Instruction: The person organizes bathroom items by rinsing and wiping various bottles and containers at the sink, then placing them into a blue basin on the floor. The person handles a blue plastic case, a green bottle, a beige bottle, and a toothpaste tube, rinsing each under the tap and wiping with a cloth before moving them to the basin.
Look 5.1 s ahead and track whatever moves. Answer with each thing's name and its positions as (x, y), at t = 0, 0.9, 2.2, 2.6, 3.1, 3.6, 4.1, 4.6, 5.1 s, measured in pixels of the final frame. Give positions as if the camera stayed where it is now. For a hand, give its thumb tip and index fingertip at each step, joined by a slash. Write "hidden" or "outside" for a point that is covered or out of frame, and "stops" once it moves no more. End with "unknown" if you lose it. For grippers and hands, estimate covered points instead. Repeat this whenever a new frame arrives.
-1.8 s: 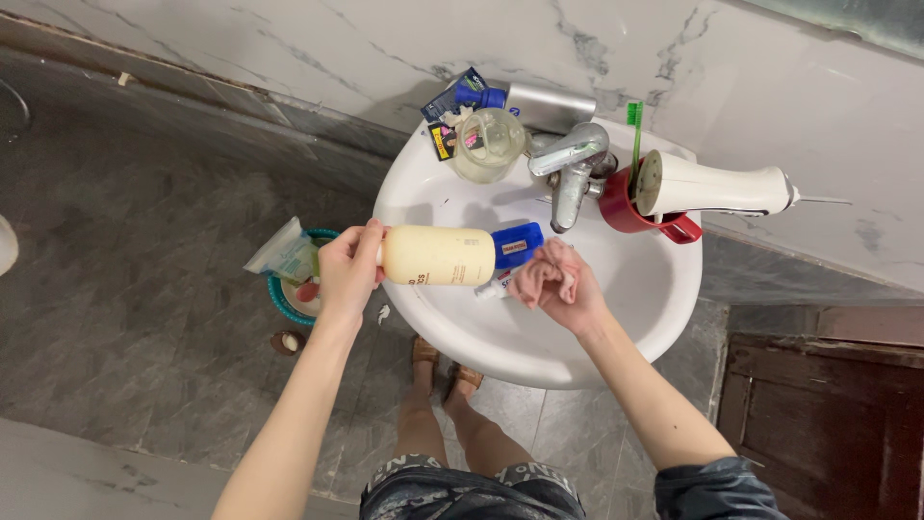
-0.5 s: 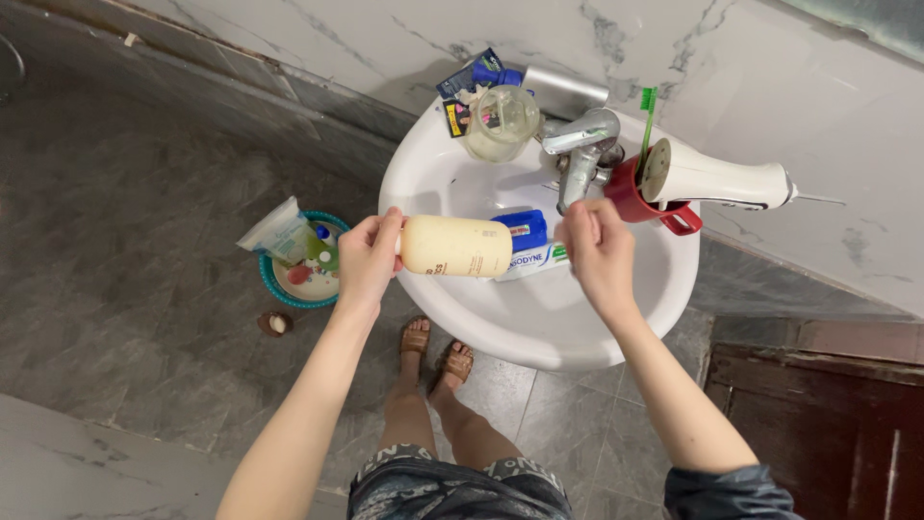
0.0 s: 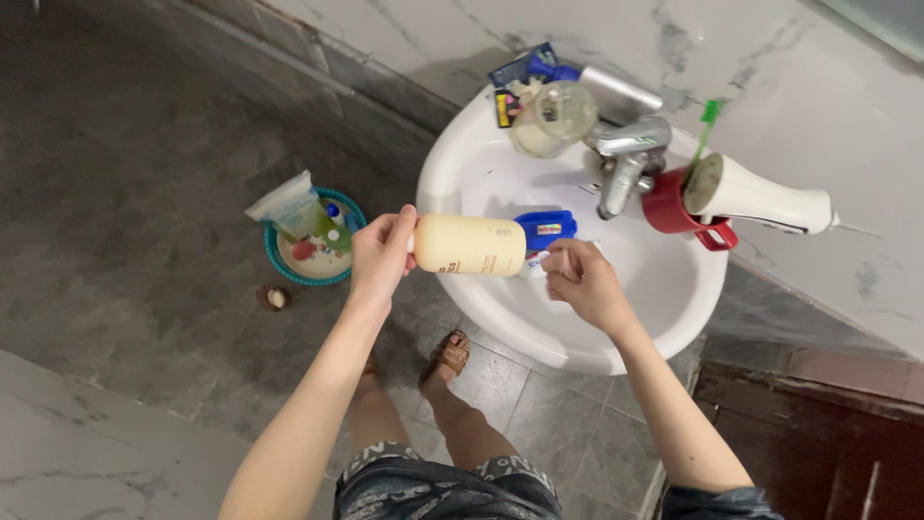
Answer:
beige bottle with white cap: (468, 246) (200, 262) (264, 255) (263, 255) (263, 255) (263, 255) (263, 255) (270, 248) (276, 241)
small pink cloth: (560, 266) (277, 290) (301, 268) (301, 271) (297, 280) (298, 279) (300, 279) (305, 281) (309, 281)
coral-pink oval item: (303, 250) (303, 250) (303, 250) (281, 268) (272, 262) stops
left hand: (410, 208)/(424, 229) (170, 263)/(171, 265) (273, 259)/(266, 252) (247, 247)/(244, 242) (242, 249)/(245, 239) (242, 250)/(243, 247) (245, 262)/(254, 240) (260, 249)/(256, 232) (258, 242)/(254, 224)
right hand: (553, 278)/(552, 250) (273, 272)/(279, 271) (296, 264)/(301, 258) (295, 267)/(302, 261) (293, 275)/(297, 268) (292, 273)/(297, 269) (293, 276)/(300, 269) (297, 278)/(303, 271) (302, 278)/(308, 272)

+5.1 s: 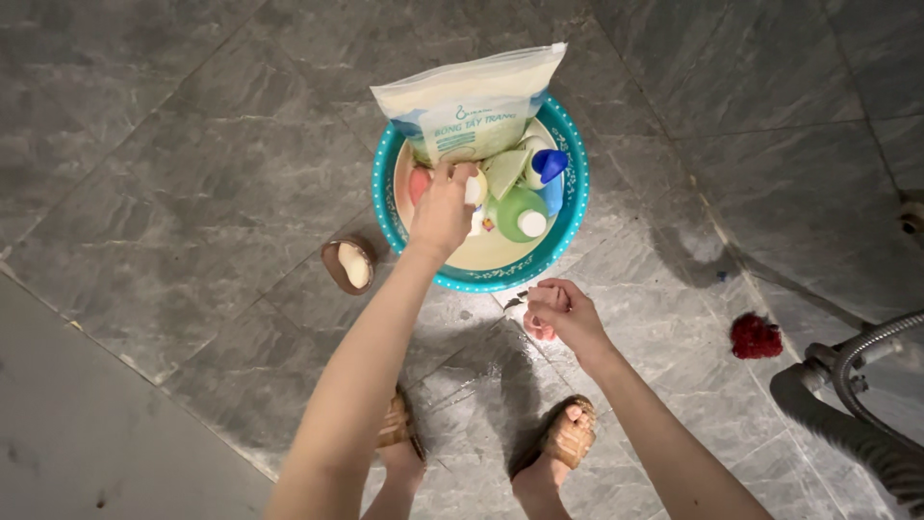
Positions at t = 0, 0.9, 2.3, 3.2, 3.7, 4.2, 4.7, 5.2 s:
small pink cloth: (543, 313) (625, 267) hidden hidden hidden hidden hidden hidden
left hand: (469, 210)/(473, 172) (601, 300)/(640, 201) unknown
right hand: (534, 308)/(539, 288) (691, 283)/(661, 226) outside unknown

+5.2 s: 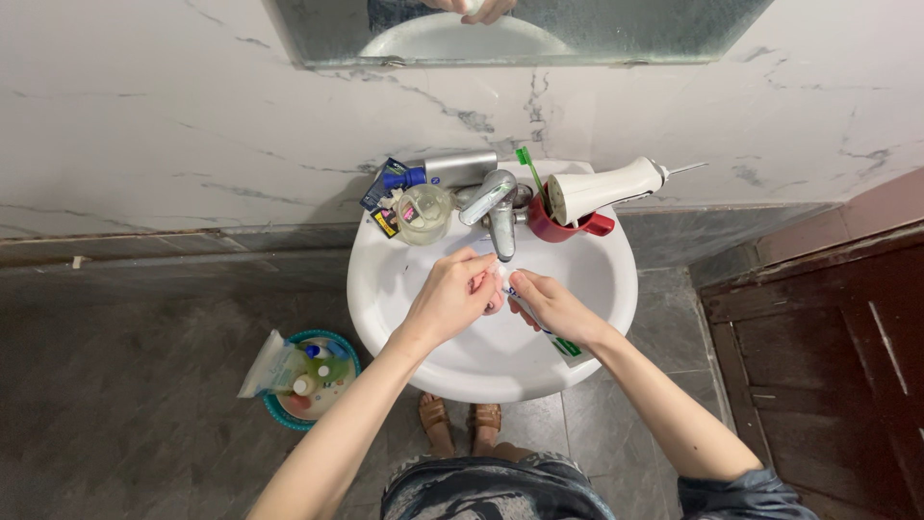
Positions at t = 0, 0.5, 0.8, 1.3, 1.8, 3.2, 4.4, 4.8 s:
small pink cloth: (488, 290) (468, 272) (471, 277) (500, 260) (522, 295) (520, 296) (517, 336) (517, 323)
Sensodyne toothpaste tube: (540, 318) (529, 293) (525, 290) (525, 293) (525, 283) (527, 287) (549, 251) (558, 250)
left hand: (494, 273)/(498, 279) (465, 265)/(466, 245) (467, 268)/(469, 249) (502, 267)/(508, 245) (531, 309)/(545, 287) (530, 309)/(546, 295) (511, 352)/(530, 339) (523, 335)/(534, 316)
right hand: (515, 275)/(509, 303) (537, 241)/(495, 250) (543, 242)/(489, 257) (541, 232)/(492, 245) (538, 233)/(494, 242) (535, 228)/(491, 240) (587, 196)/(538, 199) (579, 196)/(561, 193)

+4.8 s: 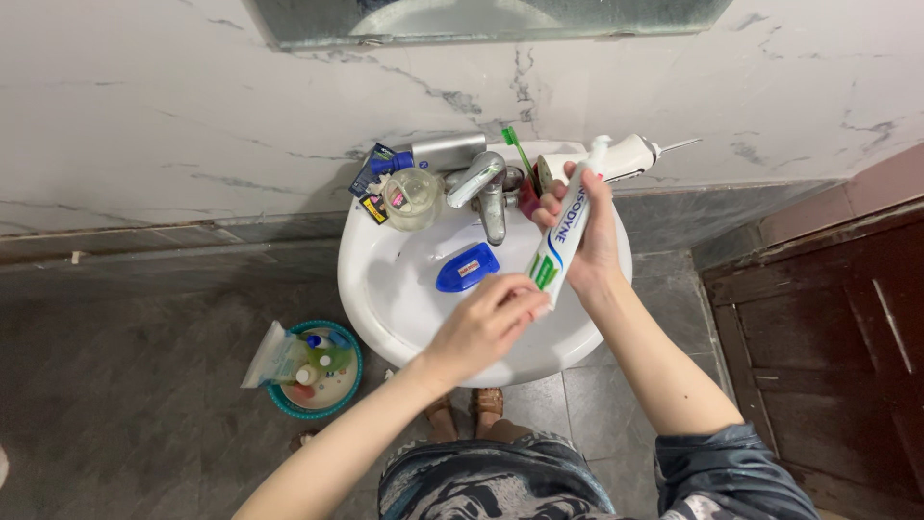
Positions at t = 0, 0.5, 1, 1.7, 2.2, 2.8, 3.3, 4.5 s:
small pink cloth: (525, 305) (475, 283) (516, 265) (500, 224) (527, 256) (518, 242) (528, 271) (528, 257)
Sensodyne toothpaste tube: (567, 228) (568, 241) (545, 254) (533, 257) (527, 249) (529, 260) stops
left hand: (531, 317)/(543, 297) (481, 283)/(494, 268) (534, 270)/(539, 248) (509, 223)/(510, 202) (525, 255)/(538, 235) (515, 253)/(527, 244) (531, 287)/(546, 274) (518, 263)/(528, 253)
right hand: (588, 171)/(569, 169) (606, 179)/(584, 174) (569, 185)/(525, 197) (539, 197)/(512, 228) (532, 204)/(505, 216) (521, 215)/(499, 205) (530, 207)/(490, 216) (533, 199)/(489, 210)

